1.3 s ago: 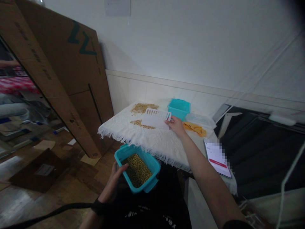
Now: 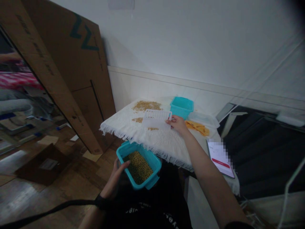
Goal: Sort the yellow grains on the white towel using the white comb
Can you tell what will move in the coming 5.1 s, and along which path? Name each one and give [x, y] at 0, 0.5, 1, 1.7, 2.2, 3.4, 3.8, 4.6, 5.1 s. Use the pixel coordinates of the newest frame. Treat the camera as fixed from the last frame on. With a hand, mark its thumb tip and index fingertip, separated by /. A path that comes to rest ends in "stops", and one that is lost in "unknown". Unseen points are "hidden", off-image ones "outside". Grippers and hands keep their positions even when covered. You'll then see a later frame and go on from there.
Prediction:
white slotted plastic comb: [157, 120] [170, 117] [176, 131] [171, 133] [168, 134] [169, 130] [166, 132] [159, 136] [172, 130]
teal plastic tub with yellow grains: [139, 165] [138, 165] [137, 164] [135, 162] [133, 161] stops
left hand: [130, 160]/[126, 154] [128, 159]/[125, 154] [128, 158]/[123, 154] [127, 157]/[121, 153] [125, 157]/[119, 153] [123, 156]/[118, 153] stops
right hand: [164, 121]/[168, 121] [177, 121]/[180, 120] [181, 135]/[189, 126] [176, 137]/[183, 128] [173, 138]/[180, 128] [176, 133]/[182, 124] [173, 136]/[179, 125] [166, 138]/[171, 127] [177, 133]/[184, 123]

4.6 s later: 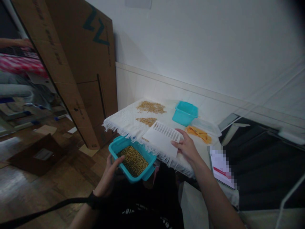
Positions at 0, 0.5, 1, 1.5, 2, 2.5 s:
white slotted plastic comb: [163, 138] [175, 134] [176, 132] [168, 132] [159, 136] [176, 123]
right hand: [170, 141]/[175, 131] [181, 137]/[188, 128] [182, 136]/[189, 128] [174, 136]/[180, 127] [168, 139]/[171, 128] [181, 127]/[189, 119]

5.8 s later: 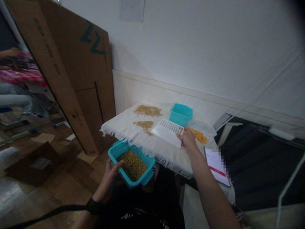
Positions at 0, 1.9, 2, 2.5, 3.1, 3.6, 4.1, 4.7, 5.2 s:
white slotted plastic comb: [167, 132] [163, 135] [162, 136] [158, 137] [164, 132] [163, 134] [162, 134] [161, 135] [159, 137]
right hand: [177, 135]/[181, 129] [172, 137]/[175, 131] [171, 137]/[174, 131] [167, 139]/[170, 131] [172, 135]/[177, 130] [171, 136]/[175, 130] [170, 136]/[173, 129] [170, 137]/[172, 129] [169, 139]/[170, 131]

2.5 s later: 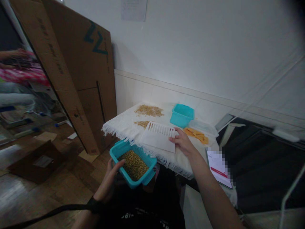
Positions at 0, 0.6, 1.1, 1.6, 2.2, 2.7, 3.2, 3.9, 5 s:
white slotted plastic comb: [159, 137] [166, 132] [164, 134] [163, 134] [162, 136] [160, 137] [162, 133] [161, 132] [159, 131]
right hand: [169, 139]/[172, 131] [174, 135]/[179, 130] [172, 136]/[176, 130] [171, 137]/[175, 130] [171, 138]/[173, 129] [170, 139]/[171, 131] [170, 135]/[175, 129] [169, 135]/[175, 129] [167, 136]/[172, 129]

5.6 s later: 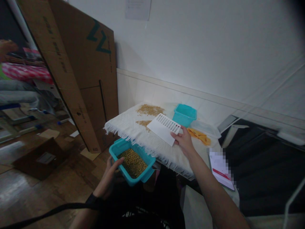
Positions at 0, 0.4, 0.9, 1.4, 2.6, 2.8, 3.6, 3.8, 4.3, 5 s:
white slotted plastic comb: [164, 128] [163, 131] [161, 131] [160, 130] [156, 133] [154, 136] [158, 133] [163, 131] [165, 122] [161, 124]
right hand: [171, 133]/[176, 127] [169, 134]/[175, 128] [168, 135]/[173, 128] [167, 134]/[173, 127] [164, 137]/[168, 129] [164, 139]/[167, 131] [166, 135]/[168, 132] [170, 134]/[173, 132] [171, 125]/[175, 123] [167, 127]/[170, 126]

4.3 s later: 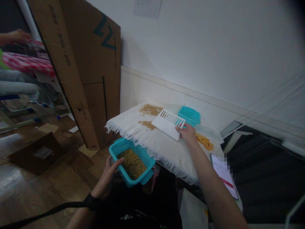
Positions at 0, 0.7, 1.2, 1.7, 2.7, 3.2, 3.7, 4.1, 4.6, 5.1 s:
white slotted plastic comb: [168, 123] [164, 126] [165, 128] [165, 129] [166, 133] [166, 133] [165, 133] [164, 133] [163, 134] [161, 133]
right hand: [175, 127]/[178, 126] [171, 129]/[174, 128] [174, 130]/[175, 128] [174, 131]/[174, 129] [175, 134]/[175, 132] [175, 134]/[175, 132] [174, 134]/[174, 131] [173, 134]/[173, 131] stops

